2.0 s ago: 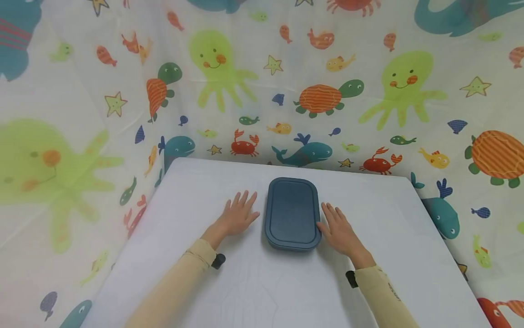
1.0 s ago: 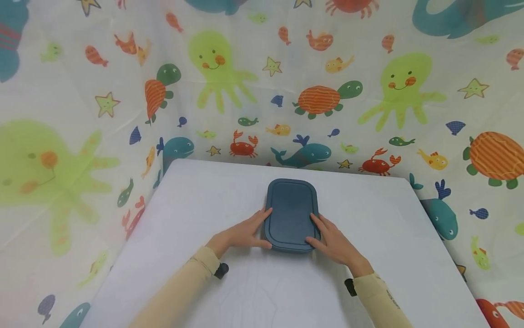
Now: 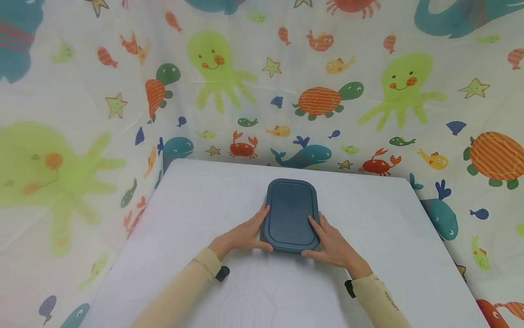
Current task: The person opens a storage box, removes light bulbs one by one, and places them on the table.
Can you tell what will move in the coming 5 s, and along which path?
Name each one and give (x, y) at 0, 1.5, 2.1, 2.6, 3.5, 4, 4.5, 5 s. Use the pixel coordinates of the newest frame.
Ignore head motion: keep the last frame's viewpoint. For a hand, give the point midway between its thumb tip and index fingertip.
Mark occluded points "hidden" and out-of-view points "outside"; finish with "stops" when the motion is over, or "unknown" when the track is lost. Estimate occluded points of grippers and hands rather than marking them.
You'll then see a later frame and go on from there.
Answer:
dark blue box lid: (291, 214) (278, 202) (262, 199) (248, 202) (233, 211) (228, 214) (225, 219) (226, 223)
right hand: (302, 235) (287, 223) (273, 218) (258, 221) (242, 231) (235, 236) (231, 240) (233, 246)

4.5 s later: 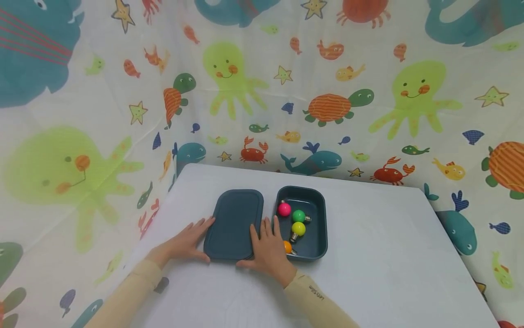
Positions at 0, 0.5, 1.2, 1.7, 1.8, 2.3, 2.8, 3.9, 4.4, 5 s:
left hand: (206, 241) (206, 243) (209, 240) (233, 223) (237, 220) (261, 221) (273, 227) (273, 228) unknown
right hand: (240, 246) (241, 252) (245, 254) (246, 256) (246, 258) (247, 279) (254, 291) (301, 215) (300, 219) (302, 223)

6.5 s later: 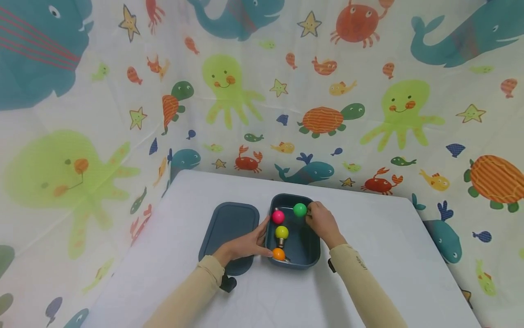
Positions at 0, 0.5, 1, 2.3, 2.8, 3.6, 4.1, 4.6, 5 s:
green light bulb: (300, 210) (323, 207) (346, 219) (350, 228) (349, 226) (346, 226) (349, 232) stops
right hand: (305, 215) (328, 212) (351, 226) (355, 233) (357, 231) (353, 231) (349, 217) (328, 205) (309, 206)

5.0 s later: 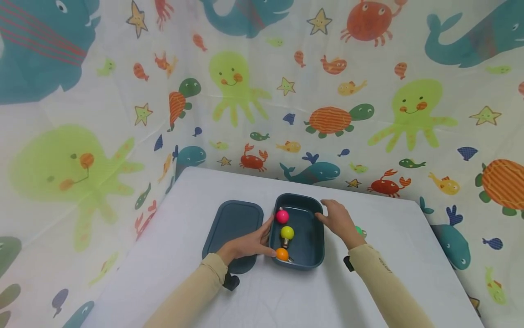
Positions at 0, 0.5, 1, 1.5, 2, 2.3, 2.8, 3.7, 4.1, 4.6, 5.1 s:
yellow light bulb: (287, 233) (287, 233) (291, 240) (295, 235) (298, 229) (299, 227) (299, 228) (324, 218) (346, 235) (363, 251) (362, 249)
right hand: (316, 209) (299, 234) (288, 253) (294, 249) (295, 244) (299, 242) (299, 240) (329, 225) (351, 242) (368, 257) (367, 255)

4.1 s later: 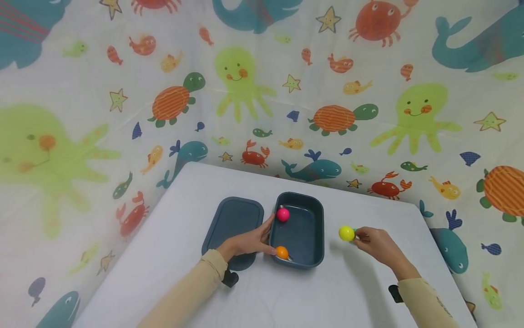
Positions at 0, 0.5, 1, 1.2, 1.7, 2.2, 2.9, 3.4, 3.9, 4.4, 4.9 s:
yellow light bulb: (346, 234) (362, 251) stops
right hand: (350, 241) (366, 257) (365, 255) (365, 255) (365, 255) (364, 238) (314, 207) (295, 211) (292, 207) (283, 213) (280, 218)

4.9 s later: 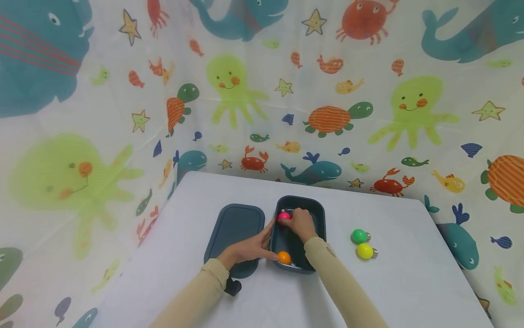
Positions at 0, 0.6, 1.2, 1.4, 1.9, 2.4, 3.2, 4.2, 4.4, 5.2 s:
pink light bulb: (284, 217) (293, 216) (304, 211) (308, 212) (320, 222) (333, 230) (357, 253) (379, 271) stops
right hand: (280, 223) (289, 220) (302, 212) (306, 213) (318, 222) (329, 231) (353, 256) (376, 273) (377, 272) (375, 267)

